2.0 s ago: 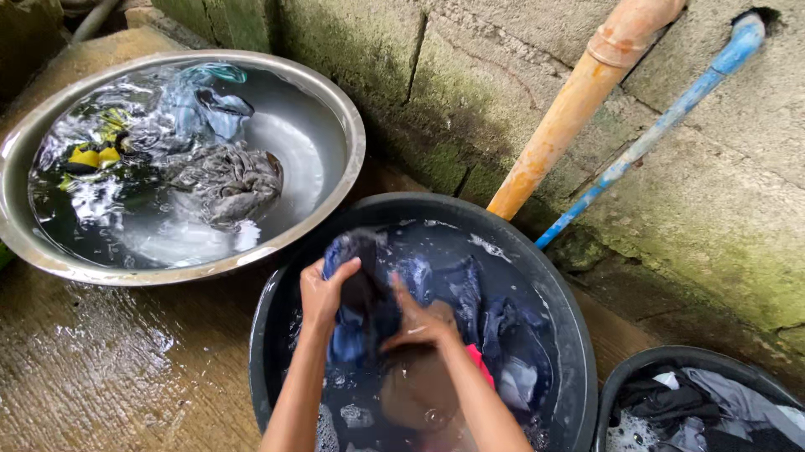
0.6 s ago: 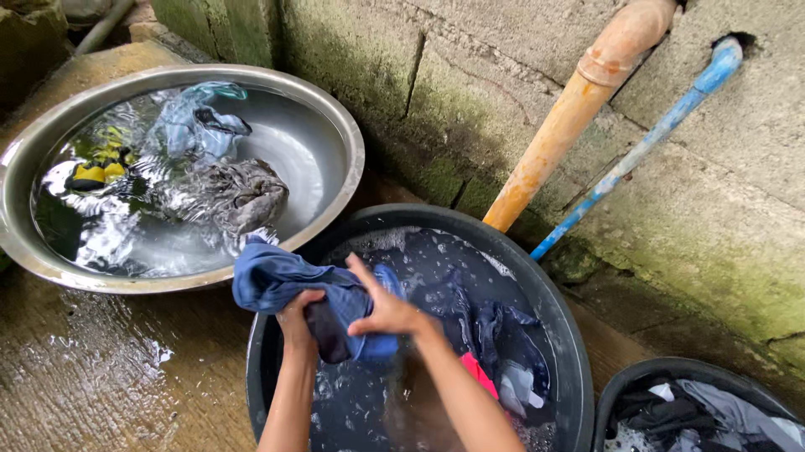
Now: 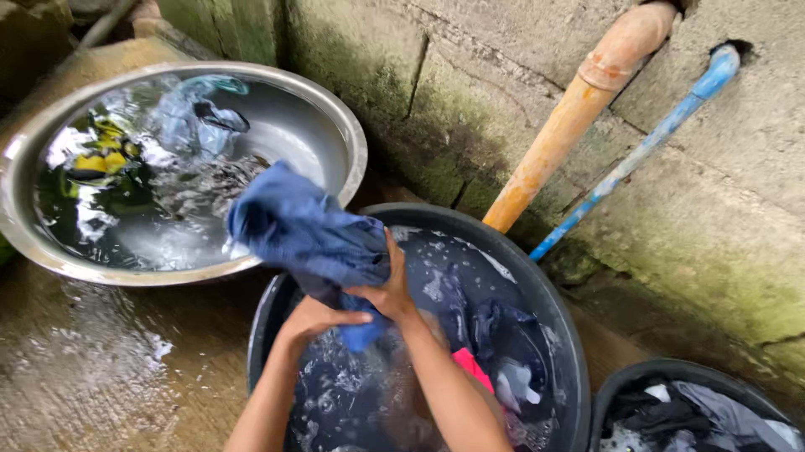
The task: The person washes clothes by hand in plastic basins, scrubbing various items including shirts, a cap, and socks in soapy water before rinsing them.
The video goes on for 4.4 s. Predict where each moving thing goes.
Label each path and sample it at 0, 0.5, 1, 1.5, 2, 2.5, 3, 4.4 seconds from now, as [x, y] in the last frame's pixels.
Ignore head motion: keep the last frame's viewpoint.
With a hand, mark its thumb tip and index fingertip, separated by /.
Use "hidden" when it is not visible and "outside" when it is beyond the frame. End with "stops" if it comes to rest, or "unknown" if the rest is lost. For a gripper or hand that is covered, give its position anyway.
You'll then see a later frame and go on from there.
blue garment with dark panel: [314, 245] [313, 226] [301, 252] [237, 190] [218, 184] stops
brown baseball cap: [409, 383] [409, 383] [409, 383] [409, 383] [409, 383] [420, 368] [373, 340] [375, 322]
left hand: [368, 318]/[364, 271] [384, 267]/[364, 239] [366, 262]/[343, 249] [270, 195]/[251, 206] [435, 368]/[444, 319] [388, 354]/[379, 321] [342, 333]/[303, 325] [342, 309]/[358, 320]
right hand: [346, 288]/[388, 227] [398, 278]/[339, 279] [390, 255]/[371, 251] [358, 182]/[322, 191] [419, 291]/[431, 257] [452, 290]/[454, 277] [408, 285]/[418, 262] [403, 291]/[399, 288]

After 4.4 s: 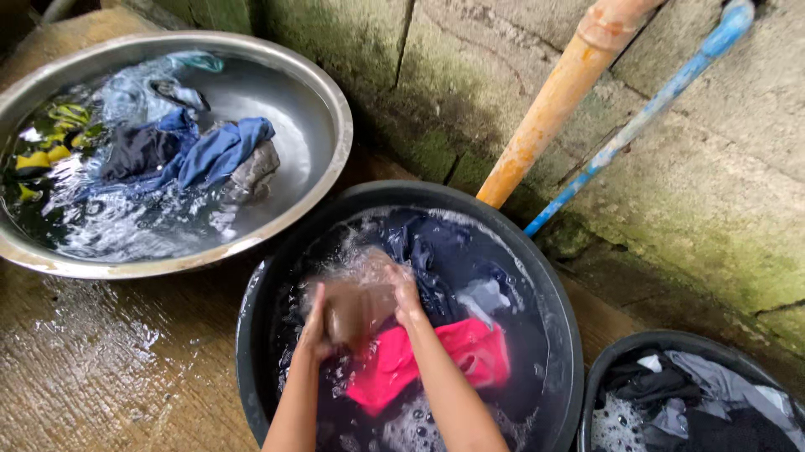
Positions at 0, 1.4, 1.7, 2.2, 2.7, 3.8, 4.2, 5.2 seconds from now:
brown baseball cap: [356, 301] [301, 185] [269, 184] [280, 170] stops
bright pink cloth: [421, 360] [421, 360] [421, 360] [400, 370] [346, 298] [327, 316] [306, 298] [244, 173]
navy shorts with pale pockets: [447, 270] [447, 270] [447, 270] [464, 275] [461, 284] [406, 266] stops
left hand: [324, 289]/[342, 298] [295, 211]/[278, 197] [276, 193]/[254, 196] [415, 364]/[418, 350] [327, 285]/[321, 290] [308, 294]/[343, 295] [297, 285]/[317, 278] [190, 183]/[242, 161]
right hand: [388, 268]/[384, 265] [338, 210]/[334, 199] [339, 249]/[352, 209] [414, 281]/[424, 244] [391, 278]/[409, 246] [333, 305]/[335, 301] [286, 329]/[299, 303] [289, 218]/[306, 176]

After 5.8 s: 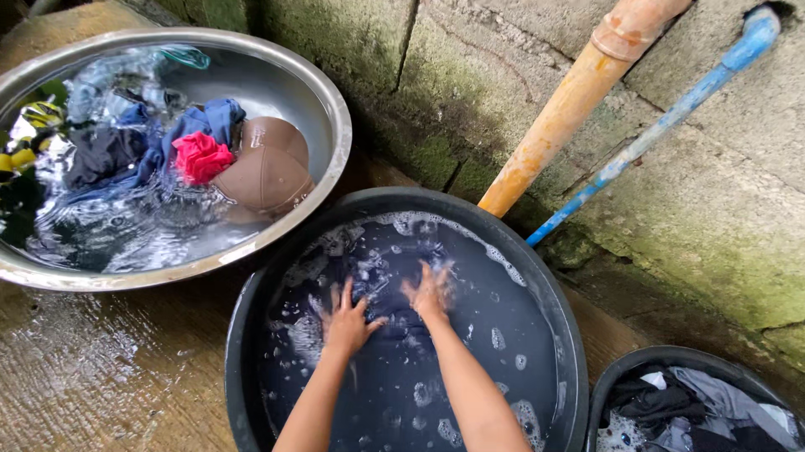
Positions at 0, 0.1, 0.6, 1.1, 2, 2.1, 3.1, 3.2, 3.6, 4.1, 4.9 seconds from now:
navy shorts with pale pockets: [390, 299] [391, 302] [387, 299] [391, 263] [365, 289] [361, 291] [348, 279] [348, 269] [341, 261] [377, 281] [382, 285]
left hand: [385, 322]/[371, 295] [373, 334]/[376, 304] [366, 318]/[345, 311] [366, 240]/[333, 213] [379, 318]/[345, 266] [378, 322]/[341, 272] [323, 279]/[324, 265] [318, 272]/[323, 257] [292, 270]/[305, 258] [344, 274]/[358, 262] [379, 299]/[374, 270]
right hand: [403, 285]/[423, 258] [406, 285]/[423, 262] [422, 272]/[422, 265] [451, 237]/[457, 223] [377, 281]/[377, 254] [371, 286]/[370, 258] [381, 341]/[375, 299] [369, 328]/[362, 306] [410, 256]/[411, 245] [434, 262]/[400, 252] [410, 255]/[378, 260]

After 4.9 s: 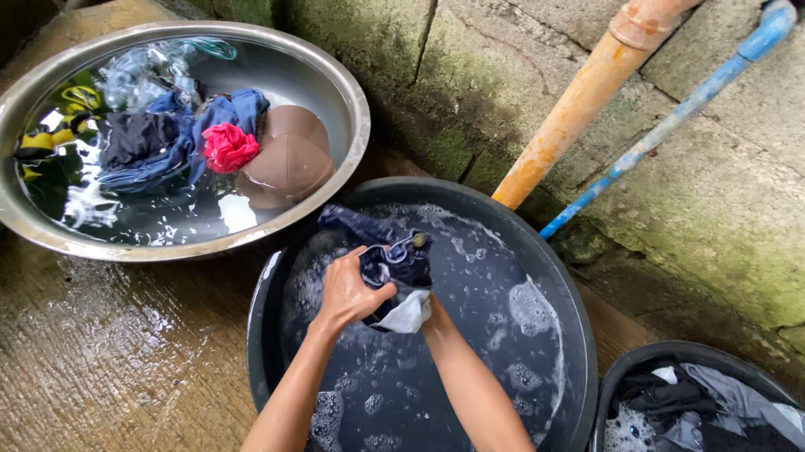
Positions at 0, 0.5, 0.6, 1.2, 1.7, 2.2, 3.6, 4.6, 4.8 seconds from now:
navy shorts with pale pockets: [390, 270] [373, 266] [366, 267] [353, 279] [248, 177] [212, 205] [212, 205] [160, 177] [96, 122]
left hand: [386, 285]/[382, 257] [332, 259]/[346, 250] [318, 269]/[338, 250] [299, 287]/[320, 256] [210, 206]/[232, 191] [241, 241]/[226, 225] [248, 280]/[236, 270] [223, 299]/[227, 278] [201, 276]/[197, 256]
right hand: [416, 248]/[385, 251] [412, 247]/[382, 245] [405, 249]/[375, 247] [404, 256]/[374, 253] [286, 188]/[288, 187] [255, 235]/[255, 200] [252, 267]/[260, 253] [251, 283]/[271, 277] [253, 290]/[272, 283]

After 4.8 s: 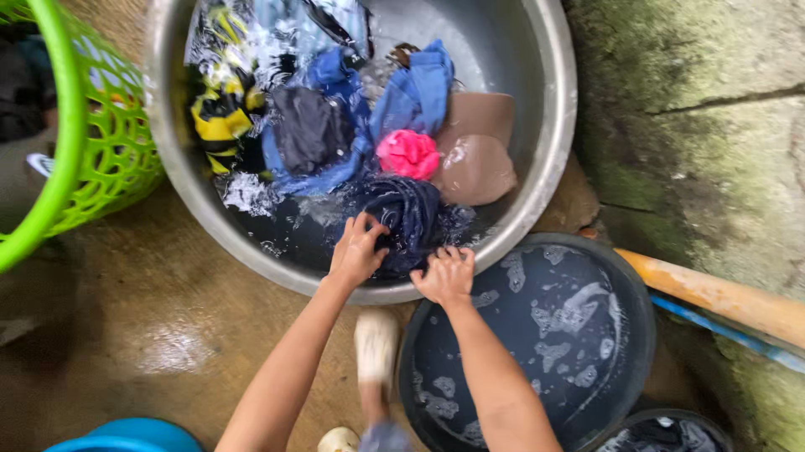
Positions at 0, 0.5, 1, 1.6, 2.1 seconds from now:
navy shorts with pale pockets: [400, 220] [389, 138] stops
yellow and black striped cloth: [224, 100] [224, 100] [295, 208] [318, 224] [348, 164]
left hand: [384, 254]/[385, 232] [267, 188]/[257, 159] [346, 301]/[340, 289] [372, 247]/[377, 234] [290, 111]/[276, 105]
right hand: [417, 271]/[431, 262] [416, 290]/[425, 277] [351, 281]/[361, 250] [343, 241]/[346, 223] [394, 128]/[398, 128]

